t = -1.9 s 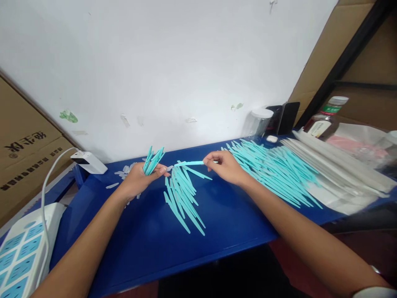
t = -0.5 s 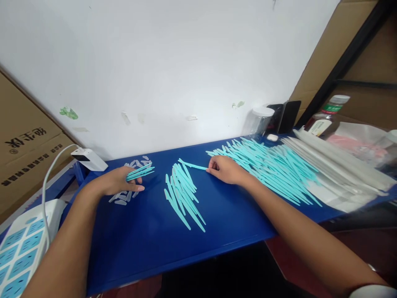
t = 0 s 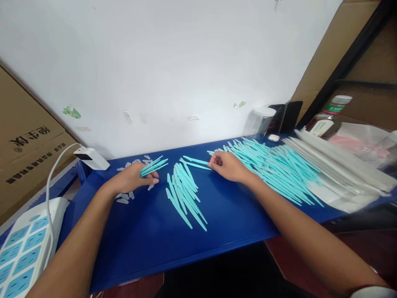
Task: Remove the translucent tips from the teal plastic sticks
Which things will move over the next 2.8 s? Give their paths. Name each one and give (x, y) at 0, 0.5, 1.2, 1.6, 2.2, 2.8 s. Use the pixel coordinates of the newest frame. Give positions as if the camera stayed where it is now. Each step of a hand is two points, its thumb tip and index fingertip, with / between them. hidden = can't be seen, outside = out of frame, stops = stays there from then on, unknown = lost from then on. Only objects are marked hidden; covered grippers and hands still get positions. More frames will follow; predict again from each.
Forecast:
bundle of teal plastic sticks: (152, 167) (150, 156) (150, 156) (146, 154) (147, 155) (157, 164)
left hand: (159, 182)/(158, 180) (167, 164)/(164, 166) (168, 164)/(166, 163) (166, 164)/(164, 162) (169, 166)/(166, 163) (165, 176)/(164, 172)
right hand: (209, 165)/(212, 166) (204, 167)/(208, 169) (204, 165)/(209, 167) (205, 165)/(208, 167) (204, 164)/(206, 167) (232, 154)/(232, 158)

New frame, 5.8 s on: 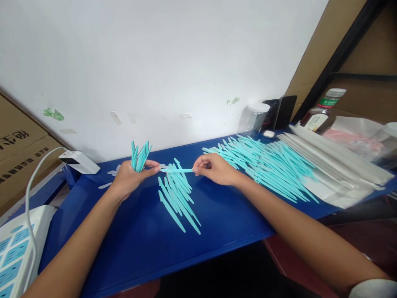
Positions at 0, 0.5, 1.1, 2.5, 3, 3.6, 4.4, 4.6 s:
bundle of teal plastic sticks: hidden hidden (128, 154) (136, 157) (140, 159) (149, 163) (143, 164) (148, 164)
teal plastic stick: (179, 171) (181, 167) (197, 156) hidden hidden hidden hidden hidden
translucent plastic tip: hidden (163, 165) (186, 154) hidden hidden hidden hidden hidden
translucent plastic tip: hidden hidden hidden (154, 165) (162, 166) (168, 171) hidden hidden
right hand: (195, 170)/(195, 172) (196, 167)/(196, 169) (210, 157)/(210, 160) (193, 172)/(196, 174) (193, 166)/(195, 170) (191, 169)/(193, 174) (191, 169)/(197, 167) (191, 171)/(194, 172)

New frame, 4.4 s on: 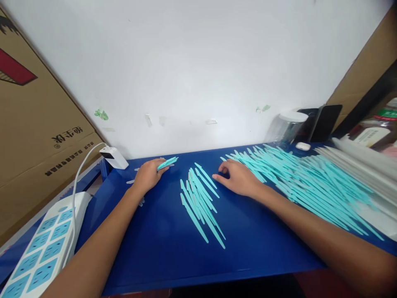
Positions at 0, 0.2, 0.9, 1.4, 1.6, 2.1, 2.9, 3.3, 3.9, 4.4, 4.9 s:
bundle of teal plastic sticks: (166, 164) (171, 164) (176, 164) (162, 157) (163, 158) (160, 156) (161, 158) (162, 159) (163, 159) (167, 159) (162, 157)
teal plastic stick: (206, 175) (206, 170) (209, 170) (200, 163) (199, 165) (203, 161) (202, 161) (202, 161) (203, 162) (204, 164) (202, 159)
translucent plastic tip: hidden hidden hidden (178, 164) (183, 163) (181, 160) (182, 162) (183, 162) (184, 162) (189, 163) (188, 158)
left hand: (169, 167)/(169, 164) (173, 167)/(170, 169) (175, 169)/(173, 171) (180, 161)/(178, 159) (180, 162)/(180, 161) (176, 159)/(177, 160) (177, 160)/(179, 161) (178, 161)/(180, 162) (178, 161)/(180, 161) (181, 163)/(185, 163) (177, 159)/(181, 159)
right hand: (214, 174)/(220, 173) (214, 177)/(217, 178) (221, 176)/(223, 176) (214, 167)/(216, 170) (213, 169)/(215, 172) (217, 164)/(219, 166) (217, 163)/(218, 166) (217, 163)/(218, 166) (217, 163)/(217, 165) (216, 165)/(216, 167) (217, 162)/(218, 165)

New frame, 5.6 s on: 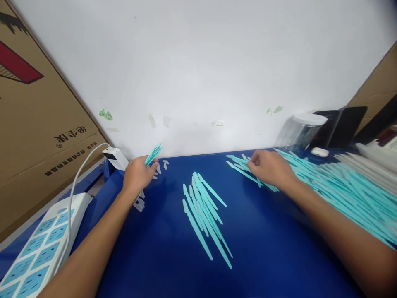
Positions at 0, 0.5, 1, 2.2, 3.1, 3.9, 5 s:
bundle of teal plastic sticks: (153, 155) (166, 166) (172, 167) (172, 163) (167, 164) (174, 167) (165, 161)
teal plastic stick: (213, 191) (213, 191) (219, 185) (210, 174) hidden hidden hidden
teal plastic stick: hidden hidden hidden hidden hidden (211, 183) (206, 172)
left hand: (158, 163)/(157, 163) (162, 170)/(167, 168) (174, 170)/(169, 173) (187, 172)/(188, 173) (158, 170)/(168, 159) (168, 171)/(171, 165) (185, 167)/(184, 165)
right hand: (252, 164)/(253, 166) (219, 185)/(226, 185) (220, 188)/(227, 188) (225, 176)/(225, 180) (218, 188)/(215, 180) (227, 189)/(229, 193) (227, 176)/(226, 180)

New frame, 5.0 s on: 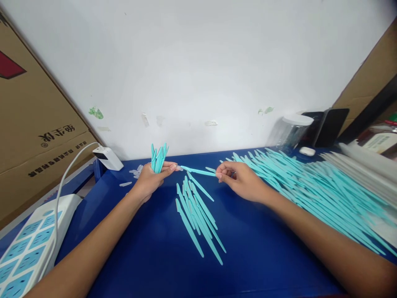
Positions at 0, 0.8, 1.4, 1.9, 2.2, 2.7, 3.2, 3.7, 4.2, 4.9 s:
bundle of teal plastic sticks: (158, 161) (170, 166) (162, 161) (163, 161) (162, 161) (161, 161) (165, 174) (174, 194) hidden hidden
small pile of teal plastic sticks: (197, 214) (197, 214) (197, 214) (197, 214) (197, 214) (197, 214) (197, 214) (197, 214) (195, 195) (202, 184)
teal plastic stick: (199, 171) (201, 182) (217, 172) hidden hidden hidden hidden hidden hidden hidden
handful of teal plastic sticks: hidden hidden (238, 162) (237, 168) (237, 166) (247, 173) (249, 165) (249, 165) (249, 165) hidden
translucent plastic tip: (179, 168) (190, 176) (209, 169) hidden hidden hidden hidden hidden hidden hidden
left hand: (177, 166)/(177, 165) (189, 175)/(188, 172) (178, 165)/(178, 168) (178, 166)/(177, 170) (176, 165)/(174, 168) (173, 165)/(171, 169) (166, 180)/(160, 185) (182, 195)/(164, 209) (177, 199)/(180, 199) (153, 167)/(154, 165)
right hand: (219, 175)/(218, 179) (213, 183)/(215, 189) (226, 176)/(233, 177) (228, 170)/(240, 157) (236, 168)/(244, 163) (237, 166)/(245, 159) (223, 176)/(225, 179) (220, 179)/(223, 182) (183, 272)/(171, 204) (215, 171)/(226, 175)

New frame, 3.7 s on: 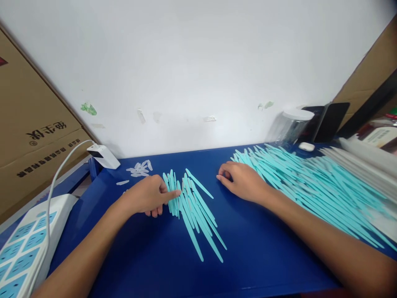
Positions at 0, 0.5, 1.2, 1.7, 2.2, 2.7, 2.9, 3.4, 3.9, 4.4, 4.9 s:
small pile of teal plastic sticks: (198, 213) (194, 193) (201, 181) stops
teal plastic stick: hidden hidden (220, 183) (224, 186) (210, 167) (205, 175) (205, 173) (205, 176) (233, 154) hidden hidden
teal plastic stick: hidden hidden hidden hidden (222, 188) (222, 188) (222, 188) (222, 188) (222, 188) (223, 185) (230, 172)
translucent plastic tip: hidden hidden hidden hidden (169, 165) (180, 168) (180, 168) (186, 174) (220, 150) hidden hidden
left hand: (181, 193)/(163, 207) (176, 197)/(178, 197) (151, 165)/(152, 163) (154, 170)/(155, 169) (172, 162)/(173, 167) (179, 166)/(177, 168) (179, 166)/(178, 168) (184, 170)/(182, 174) (160, 160)/(158, 160) (155, 173)/(149, 175) (176, 168)/(173, 170)
right hand: (219, 176)/(223, 179) (182, 272)/(170, 203) (214, 168)/(225, 172) (223, 177)/(227, 182) (214, 169)/(215, 174) (209, 177)/(206, 180) (209, 175)/(205, 178) (208, 178)/(201, 178) (234, 156)/(232, 159) (221, 173)/(230, 175) (230, 179)/(233, 179)

